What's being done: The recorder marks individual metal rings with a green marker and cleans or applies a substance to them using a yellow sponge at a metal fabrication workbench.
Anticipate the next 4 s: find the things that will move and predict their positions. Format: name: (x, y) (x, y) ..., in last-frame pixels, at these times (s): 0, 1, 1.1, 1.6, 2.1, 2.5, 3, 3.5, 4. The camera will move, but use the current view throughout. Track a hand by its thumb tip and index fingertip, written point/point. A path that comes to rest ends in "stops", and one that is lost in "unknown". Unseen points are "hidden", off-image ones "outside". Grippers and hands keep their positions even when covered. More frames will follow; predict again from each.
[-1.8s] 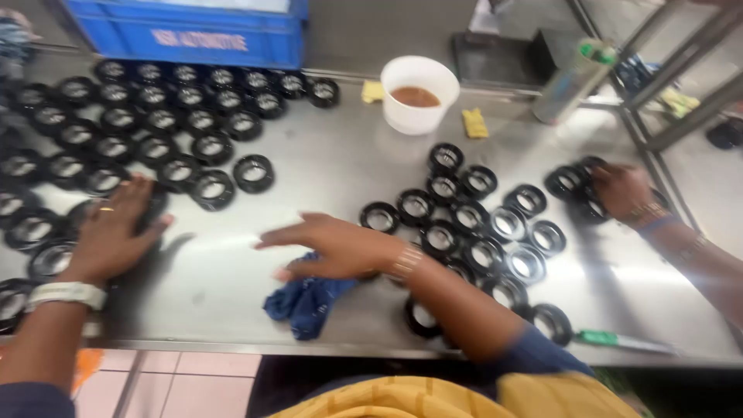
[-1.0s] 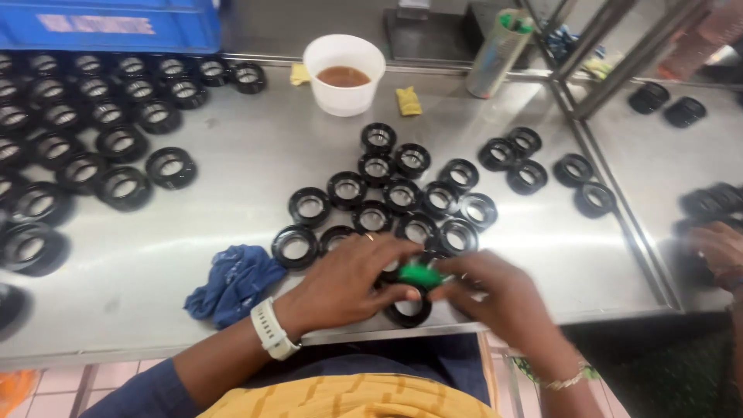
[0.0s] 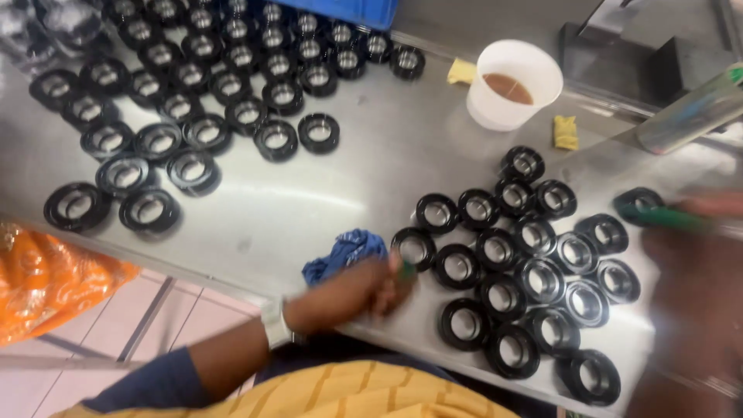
silver marker with green tip: (685, 221) (456, 216) (485, 207) (482, 209) (443, 270) (533, 252) (447, 269) (417, 266) (404, 297)
green marker cap: (406, 271) hidden hidden (385, 164) (391, 173) (395, 180) hidden hidden hidden
blue cloth: (345, 258) (345, 258) (345, 258) (345, 258) (345, 258) (345, 258) (387, 258) (377, 256) (358, 263)
left hand: (398, 259)/(377, 300) (401, 158)/(399, 191) (402, 157)/(400, 190) (396, 155)/(402, 177) (419, 193)/(419, 203) (411, 174)/(410, 184) (392, 157)/(399, 169) (400, 163)/(406, 176) (363, 130)/(373, 143)
right hand: (672, 234)/(659, 235) (429, 228)/(440, 229) (447, 212)/(459, 216) (447, 199)/(451, 192) (432, 254)/(432, 235) (490, 224)/(520, 213) (437, 255)/(433, 238) (407, 270)/(402, 236) (375, 290)/(379, 264)

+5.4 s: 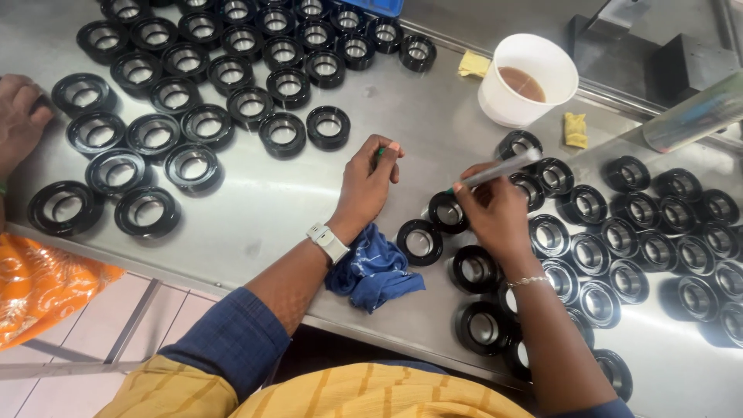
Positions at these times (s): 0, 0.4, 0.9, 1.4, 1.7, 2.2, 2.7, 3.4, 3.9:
silver marker with green tip: (496, 172) (478, 173) (539, 166) (555, 164) (573, 151) (584, 133) (547, 108) (609, 130) (620, 134)
right hand: (458, 185)/(469, 175) (443, 189)/(453, 182) (499, 180)/(512, 175) (509, 174)/(523, 168) (532, 163)/(546, 160) (539, 148)/(553, 146) (518, 122)/(531, 117) (565, 141)/(582, 143) (570, 142)/(587, 142)

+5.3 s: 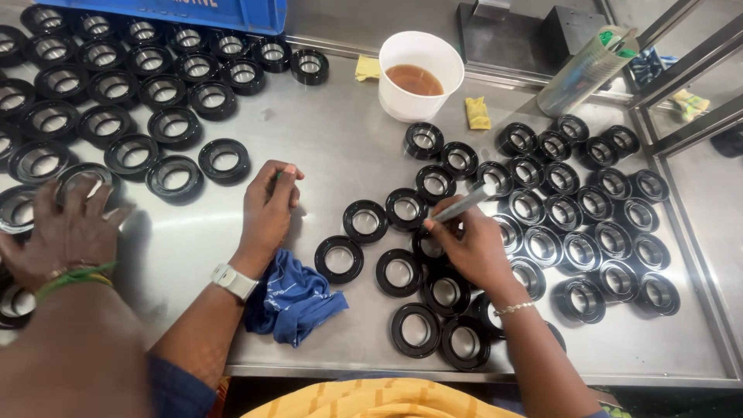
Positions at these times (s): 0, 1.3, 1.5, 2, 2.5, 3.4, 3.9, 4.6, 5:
silver marker with green tip: (457, 208) (452, 233) (454, 277) (436, 300) (459, 257) (486, 238) (540, 201) (544, 160) (509, 145)
green marker cap: hidden (303, 171) (304, 176) (301, 179) (309, 183) (316, 186) (314, 186) (312, 186) (307, 185)
left hand: (293, 168)/(300, 181) (320, 160)/(312, 163) (321, 164)/(315, 164) (317, 165)/(313, 167) (326, 173)/(323, 175) (336, 175)/(330, 179) (334, 175)/(330, 180) (331, 176)/(326, 178) (327, 174)/(323, 177)
right hand: (428, 222)/(439, 212) (409, 248)/(419, 240) (421, 294)/(428, 282) (411, 316)/(418, 301) (431, 270)/(441, 258) (460, 251)/(470, 246) (500, 217)/(512, 211) (508, 177)/(520, 171) (483, 164)/(495, 156)

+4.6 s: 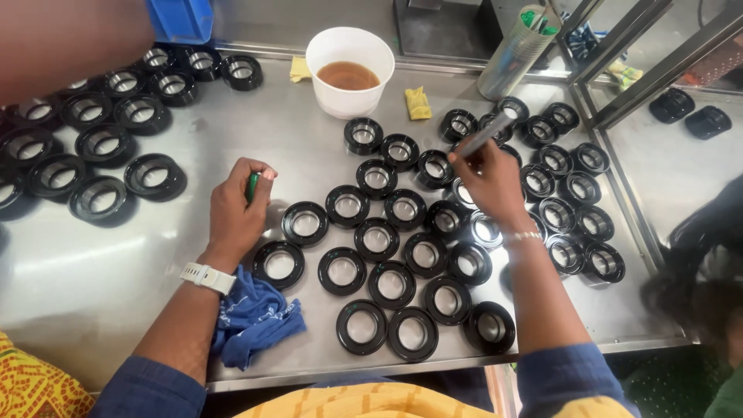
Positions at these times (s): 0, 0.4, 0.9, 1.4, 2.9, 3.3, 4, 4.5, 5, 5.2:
silver marker with green tip: (483, 135) (451, 124) (512, 127) (490, 150) (543, 199) (510, 233) (501, 261) (483, 272) (439, 307) (443, 305)
green marker cap: (253, 186) (249, 186) (248, 186) (246, 185) (231, 173) (240, 162) (234, 154) (239, 158) (238, 166) (241, 164)
left hand: (271, 173)/(268, 177) (268, 172)/(266, 176) (266, 172)/(265, 177) (264, 172)/(264, 177) (249, 161)/(249, 165) (241, 138)/(245, 140) (245, 139)/(249, 145) (253, 144)/(255, 147) stops
right hand: (450, 156)/(463, 148) (428, 146)/(440, 136) (477, 146)/(487, 142) (461, 167)/(474, 159) (500, 205)/(511, 202) (472, 241)/(482, 236) (462, 269)/(471, 262) (449, 280)/(459, 273) (406, 321)/(414, 308) (415, 317)/(423, 305)

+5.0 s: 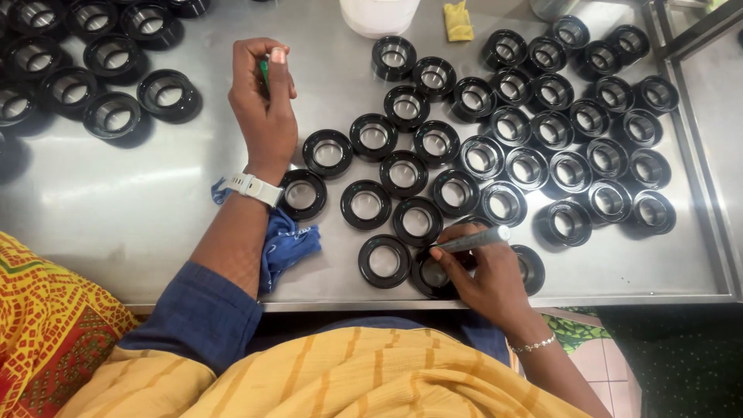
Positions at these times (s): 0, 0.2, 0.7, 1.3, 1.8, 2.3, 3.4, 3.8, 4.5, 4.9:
silver marker with green tip: (470, 242) (475, 239) (564, 247) (579, 187) (620, 141) (605, 142) (624, 196) (535, 261) (477, 253) (655, 191)
green marker cap: (265, 72) (268, 70) (276, 67) stops
black metal ring: (565, 223) (565, 223) (565, 223) (565, 223) (565, 223) (565, 223) (565, 223) (544, 223) (501, 214) (492, 217)
black metal ring: (525, 269) (525, 269) (525, 269) (525, 269) (525, 269) (525, 269) (525, 269) (512, 261) (475, 265) (470, 262)
left hand: (278, 52)/(283, 57) (282, 51)/(286, 55) (290, 51)/(292, 63) stops
right hand: (434, 252)/(443, 241) (444, 249)/(453, 238) (518, 251)/(528, 243) (531, 192)/(540, 189) (572, 144)/(586, 142) (564, 151)/(578, 148) (580, 194)/(590, 191) (528, 233)/(542, 228) (479, 239)/(488, 215) (635, 172)/(649, 156)

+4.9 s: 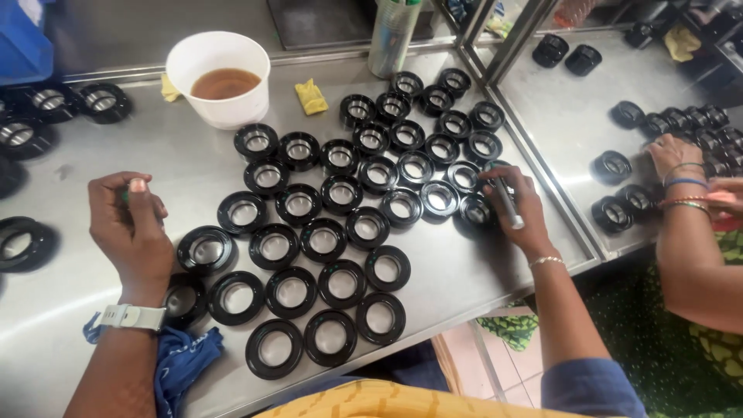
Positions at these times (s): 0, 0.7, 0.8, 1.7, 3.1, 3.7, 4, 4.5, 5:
silver marker with green tip: (505, 200) (483, 245) (475, 253) (444, 204) (501, 205) (470, 254) (533, 193) (497, 167) (475, 121)
black metal ring: (476, 212) (455, 247) (443, 254) (418, 242) stops
black metal ring: (497, 174) (505, 226) (501, 235) hidden (461, 240) stops
left hand: (139, 179)/(145, 186) (141, 175)/(149, 183) (140, 176)/(148, 184) (145, 176)/(151, 180) (121, 177)/(127, 187) (116, 181)/(123, 188) (112, 179)/(121, 187) (113, 179)/(119, 183) (109, 178)/(117, 181)
right hand: (486, 188)/(489, 174) (468, 232)/(477, 215) (458, 241)/(469, 225) (410, 213)/(421, 215) (465, 208)/(474, 210) (433, 264)/(445, 262) (490, 194)/(498, 197) (469, 179)/(480, 176) (442, 139)/(453, 137)

